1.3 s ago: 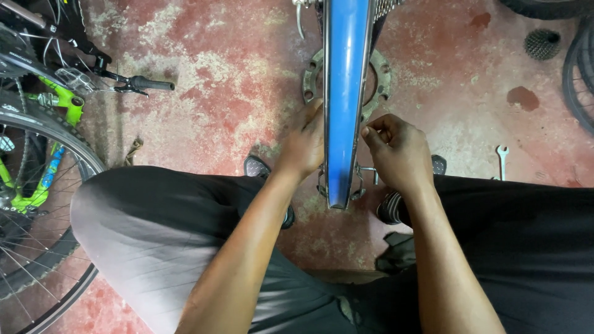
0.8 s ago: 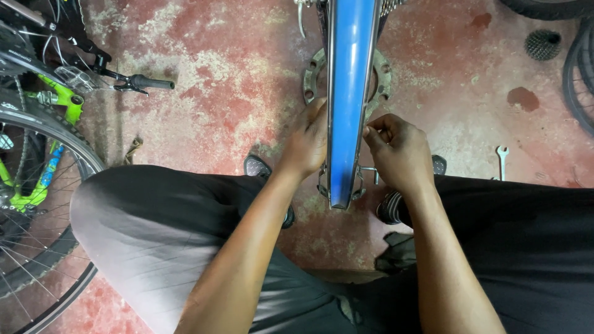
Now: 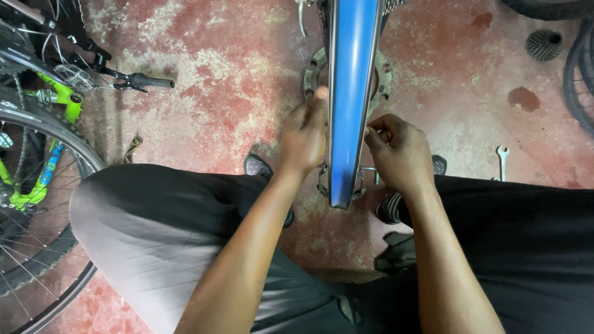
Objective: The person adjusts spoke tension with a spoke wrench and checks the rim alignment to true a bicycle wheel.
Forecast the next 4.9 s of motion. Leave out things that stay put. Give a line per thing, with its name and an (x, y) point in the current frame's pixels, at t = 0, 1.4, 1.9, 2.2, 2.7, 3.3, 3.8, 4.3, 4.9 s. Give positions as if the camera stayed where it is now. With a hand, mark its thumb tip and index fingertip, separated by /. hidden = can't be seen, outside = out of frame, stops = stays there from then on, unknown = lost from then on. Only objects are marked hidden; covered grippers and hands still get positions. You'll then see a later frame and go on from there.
left hand: (325, 88)/(333, 102) (339, 102)/(352, 100) (340, 121)/(340, 94) (309, 93)/(337, 122) (336, 118)/(329, 98) (339, 108)/(341, 98) (337, 108)/(343, 99) (332, 99)/(335, 100) (347, 104)/(352, 99)

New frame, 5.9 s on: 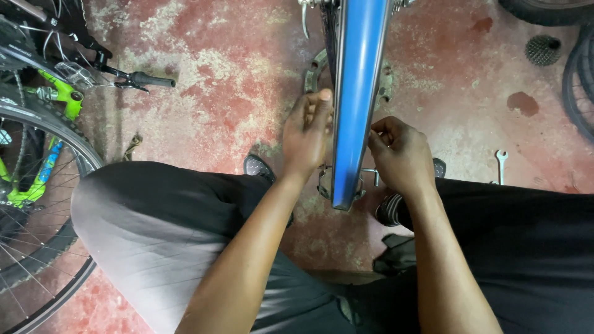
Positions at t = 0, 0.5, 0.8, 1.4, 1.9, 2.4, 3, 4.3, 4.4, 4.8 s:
left hand: (329, 93)/(333, 103) (347, 112)/(338, 99) (347, 124)/(345, 107) (343, 110)/(347, 112) (335, 106)/(336, 105) (341, 111)/(339, 103) (337, 104)/(339, 102) (344, 99)/(349, 105) (344, 98)/(350, 102) (335, 102)/(334, 137)

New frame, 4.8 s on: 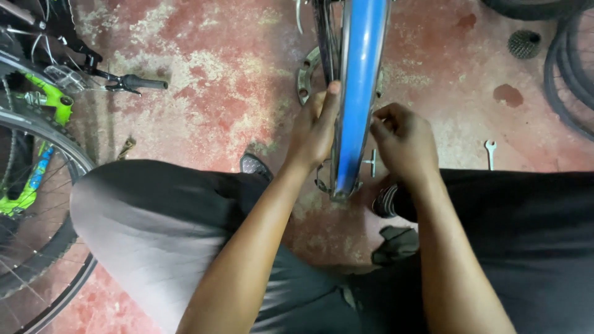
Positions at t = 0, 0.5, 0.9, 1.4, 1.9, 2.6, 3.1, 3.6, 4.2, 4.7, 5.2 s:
bicycle wheel with blue rim tape: (356, 93) (383, 96) (386, 104) (389, 109) (379, 108) (392, 112) (378, 112) (348, 111) (358, 109) (371, 114) (377, 103)
left hand: (334, 89)/(332, 125) (331, 81)/(351, 104) (326, 67)/(325, 81) (333, 92)/(332, 104) (324, 87)/(326, 95) (314, 142)/(309, 145) (327, 119)/(331, 122) (321, 68)/(343, 82) (270, 27)/(307, 52) (307, 52)/(317, 64) (319, 63)/(323, 80)
right hand: (375, 126)/(373, 123) (396, 135)/(390, 141) (408, 123)/(395, 124) (392, 131)/(382, 130) (387, 138)/(376, 133) (388, 150)/(396, 143) (382, 158)/(397, 155) (376, 150)/(386, 135) (374, 150)/(384, 134) (394, 154)/(395, 152) (376, 153)/(388, 141)

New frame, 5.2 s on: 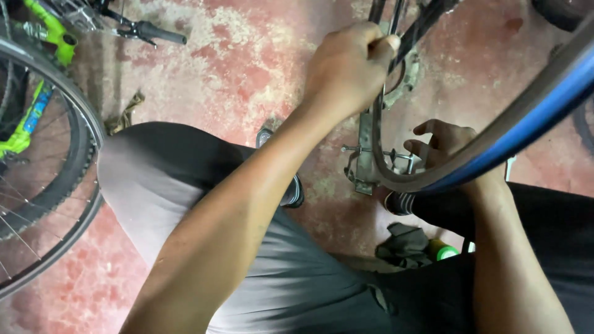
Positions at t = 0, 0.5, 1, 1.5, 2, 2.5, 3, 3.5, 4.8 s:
left hand: (388, 40)/(384, 60) (386, 48)/(387, 61) (387, 53)/(383, 64) (348, 101)/(357, 107) (347, 111)/(349, 118) (341, 121)/(340, 124) (326, 140)/(329, 141) (333, 153)/(331, 140) (347, 142)/(340, 132)
right hand: (412, 146)/(424, 134) (411, 146)/(423, 134) (410, 145)/(420, 134) (410, 145)/(421, 134) (402, 150)/(420, 139) (407, 147)/(419, 135) (410, 147)/(416, 133) (403, 147)/(419, 134) (410, 157)/(412, 142)

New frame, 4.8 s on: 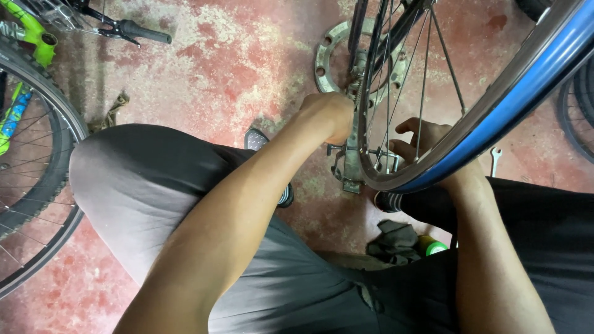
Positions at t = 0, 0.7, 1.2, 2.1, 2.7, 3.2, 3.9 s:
left hand: (338, 139)/(332, 129) (360, 109)/(356, 116) (382, 92)/(396, 97) (373, 59)/(365, 74) (392, 21)/(400, 58) (385, 30)/(391, 64) (386, 36)/(385, 66)
right hand: (399, 155)/(401, 140) (401, 155)/(401, 141) (394, 146)/(409, 141) stops

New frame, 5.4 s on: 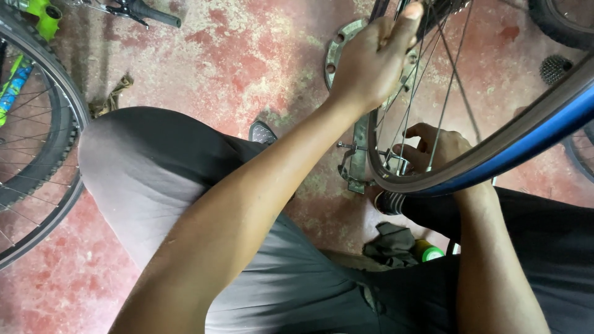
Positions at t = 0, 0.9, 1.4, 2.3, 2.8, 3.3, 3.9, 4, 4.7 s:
left hand: (408, 26)/(411, 49) (431, 52)/(424, 80) (434, 13)/outside (424, 19)/(435, 55) (436, 17)/(448, 22) (443, 40)/(436, 50) (435, 48)/(434, 45) (441, 44)/(437, 38) (395, 99)/(384, 114)

